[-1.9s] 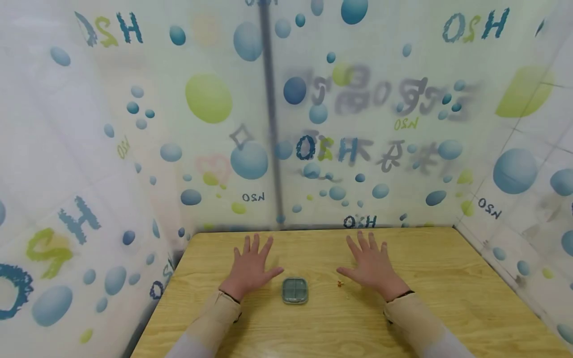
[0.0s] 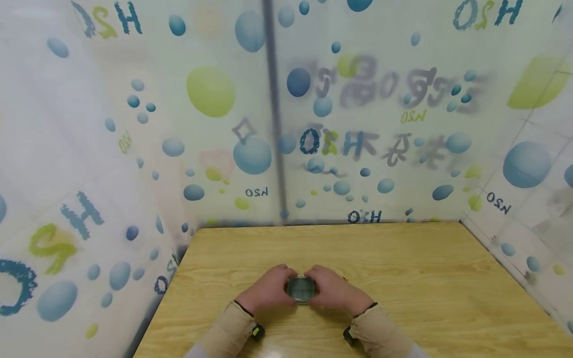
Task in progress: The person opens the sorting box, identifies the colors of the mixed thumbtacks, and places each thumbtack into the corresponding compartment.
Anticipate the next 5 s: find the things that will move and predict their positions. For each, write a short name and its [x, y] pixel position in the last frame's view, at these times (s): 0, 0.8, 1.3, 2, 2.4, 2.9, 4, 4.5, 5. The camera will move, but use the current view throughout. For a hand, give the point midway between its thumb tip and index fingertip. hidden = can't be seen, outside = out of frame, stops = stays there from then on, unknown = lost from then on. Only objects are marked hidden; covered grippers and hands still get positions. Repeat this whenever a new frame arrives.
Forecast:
right hand: [301, 291] [300, 291] [300, 284] [308, 271] [312, 268] [311, 267] [338, 258] [343, 271] [342, 279]

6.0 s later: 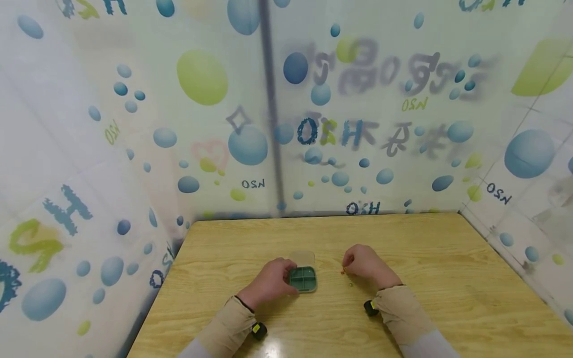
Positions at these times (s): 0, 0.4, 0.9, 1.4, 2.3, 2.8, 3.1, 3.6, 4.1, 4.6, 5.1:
yellow thumbtack: hidden hidden [344, 269] [344, 267] [342, 262] [349, 256] [352, 253] [364, 240] [376, 235] [373, 236] [340, 253]
right hand: [342, 269] [342, 269] [343, 268] [341, 264] [337, 262] [346, 257] [349, 253] [363, 241] [372, 236] [370, 237] [334, 252]

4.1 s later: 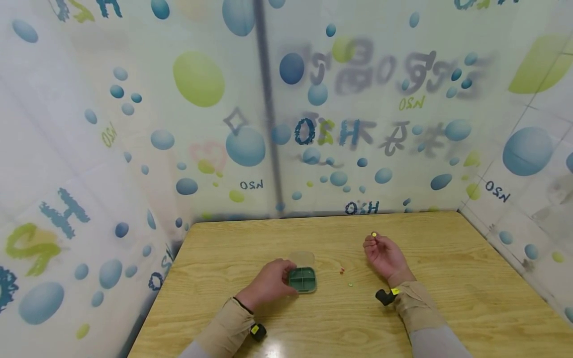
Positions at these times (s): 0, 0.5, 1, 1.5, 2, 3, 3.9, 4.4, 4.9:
yellow thumbtack: [374, 235] [372, 235] [338, 253] [319, 266] hidden hidden [295, 275] stops
right hand: [371, 236] [369, 237] [333, 252] [315, 266] [309, 276] [299, 276] [315, 266] [336, 258] [338, 268]

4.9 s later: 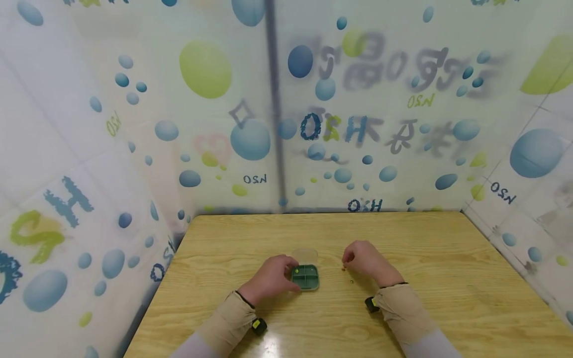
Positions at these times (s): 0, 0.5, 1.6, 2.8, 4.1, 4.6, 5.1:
pink thumbtack: [345, 266] hidden [345, 265] [347, 253] [371, 234] [373, 232] [350, 243]
right hand: [341, 265] [339, 267] [341, 266] [342, 253] [368, 234] [369, 232] [343, 242]

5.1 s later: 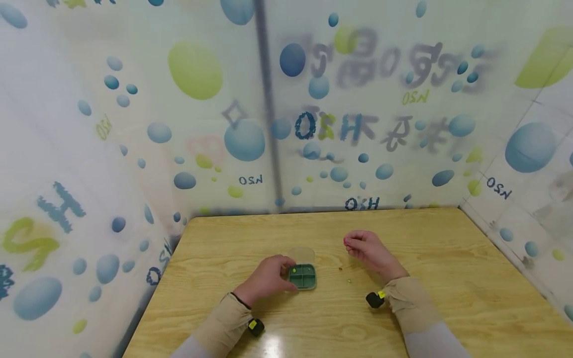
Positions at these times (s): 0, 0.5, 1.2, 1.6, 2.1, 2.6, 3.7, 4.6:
pink thumbtack: [346, 242] [323, 255] [312, 264] [311, 268] [311, 268] hidden hidden hidden
right hand: [340, 241] [318, 256] [308, 267] [307, 269] [306, 270] [307, 269] [331, 258] [337, 264]

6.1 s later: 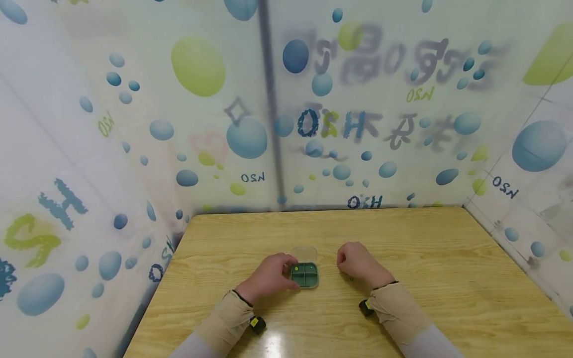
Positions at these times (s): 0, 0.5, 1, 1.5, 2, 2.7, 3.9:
red-orange thumbtack: [338, 265] [337, 256] [342, 247] [349, 242] [355, 241] [363, 233] [359, 231]
right hand: [337, 267] [332, 256] [336, 246] [345, 242] [353, 240] [361, 236] [357, 235]

